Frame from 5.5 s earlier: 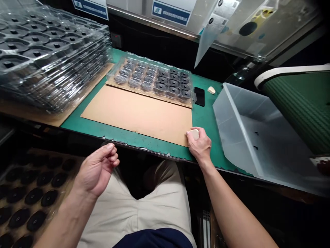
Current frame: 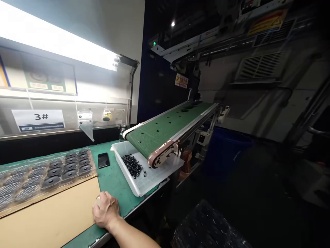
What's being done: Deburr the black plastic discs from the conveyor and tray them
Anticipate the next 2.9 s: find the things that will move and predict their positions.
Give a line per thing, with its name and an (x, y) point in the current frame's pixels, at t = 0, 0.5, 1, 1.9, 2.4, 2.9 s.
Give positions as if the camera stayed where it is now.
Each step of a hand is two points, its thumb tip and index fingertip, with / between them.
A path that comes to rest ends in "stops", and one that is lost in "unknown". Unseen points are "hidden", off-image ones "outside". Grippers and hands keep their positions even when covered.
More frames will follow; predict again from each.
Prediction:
cream wedge-shaped deburring pad: (98, 200) (92, 202) (91, 202) hidden hidden (88, 187)

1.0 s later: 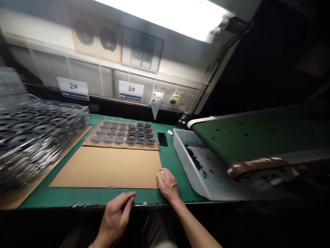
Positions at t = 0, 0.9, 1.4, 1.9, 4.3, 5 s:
left hand: (133, 197)/(137, 195) (93, 176)/(100, 165) (89, 177)/(100, 165) (88, 179)/(101, 169) (324, 113)/(316, 112) unknown

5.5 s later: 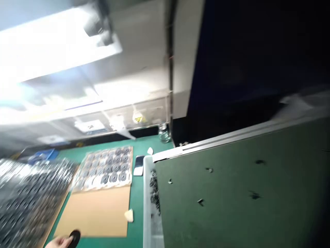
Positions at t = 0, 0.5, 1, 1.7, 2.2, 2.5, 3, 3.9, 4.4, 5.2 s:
cream wedge-shaped deburring pad: (129, 216) (129, 216) (129, 216) (129, 216) (129, 216) (129, 216) (125, 216) outside outside outside
black plastic disc: hidden hidden (73, 238) outside outside outside outside outside outside outside
black plastic disc: hidden (113, 226) (100, 208) stops
black plastic disc: hidden (122, 202) (106, 193) (108, 201) stops

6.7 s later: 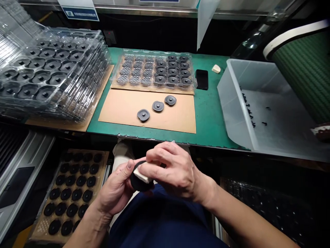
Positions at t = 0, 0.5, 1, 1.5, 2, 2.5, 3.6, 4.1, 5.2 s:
cream wedge-shaped deburring pad: (143, 174) (149, 164) (142, 159) (141, 169) (143, 157) (142, 160) (146, 154) (136, 162) hidden
black plastic disc: (140, 179) (134, 157) (138, 166) (141, 177) (137, 156) (136, 171) (133, 161) (141, 176) (140, 168)
left hand: (133, 158)/(149, 159) (125, 157)/(126, 144) (128, 156)/(138, 148) (136, 160)/(146, 163) (139, 168)/(129, 146) (126, 165)/(136, 154) (127, 168)/(123, 147) (131, 173)/(135, 155) (151, 162)/(145, 155)
right hand: (154, 168)/(141, 168) (151, 160)/(158, 172) (147, 161)/(144, 161) (148, 168)/(139, 165) (144, 160)/(148, 169) (145, 164)/(143, 162) (146, 156)/(152, 163) (142, 162)/(134, 155) (150, 170)/(154, 182)

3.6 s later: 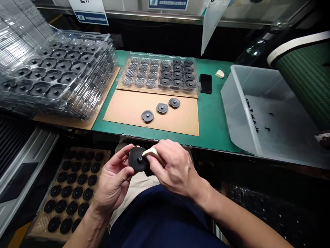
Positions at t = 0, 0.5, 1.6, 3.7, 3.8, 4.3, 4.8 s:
cream wedge-shaped deburring pad: (151, 153) (142, 160) hidden (140, 168) (142, 169) (183, 177) hidden
black plastic disc: (139, 159) (145, 174) (145, 167) hidden hidden hidden hidden
black plastic disc: (147, 116) (147, 116) (147, 116) (147, 116) (147, 116) (148, 114) (158, 176)
left hand: (133, 165)/(129, 145) (136, 171)/(140, 154) (156, 161)/(149, 154) (77, 171)/(79, 171) (90, 156)/(93, 156) (153, 120)/(153, 108) (158, 169)/(160, 171)
right hand: (152, 155)/(157, 162) (148, 160)/(140, 154) (154, 169)/(158, 181) (136, 165)/(141, 164) (139, 163)/(143, 164) (185, 169)/(180, 171) (166, 182)/(163, 177)

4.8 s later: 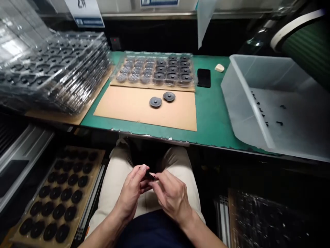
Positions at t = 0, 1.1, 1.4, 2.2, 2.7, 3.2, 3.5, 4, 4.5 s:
cream wedge-shaped deburring pad: hidden (125, 190) (127, 190) (130, 179) (125, 183) (117, 193) (129, 181) (129, 182) (114, 196)
black plastic disc: (148, 176) (118, 185) (119, 188) (126, 190) (125, 193) (123, 202) (125, 187) (122, 177) (124, 188)
left hand: (145, 166)/(149, 169) (107, 197)/(114, 169) (102, 194)/(115, 171) (109, 179)/(124, 172) (112, 181)/(125, 172) (111, 181)/(127, 176) (110, 178)/(123, 172) (110, 179)/(115, 165) (114, 181)/(124, 178)
right hand: (155, 182)/(153, 177) (128, 190)/(127, 182) (129, 189)/(127, 190) (132, 186)/(128, 186) (129, 188)/(125, 186) (126, 188)/(119, 185) (131, 185)/(132, 193) (128, 182)/(132, 190) (123, 192)/(119, 191)

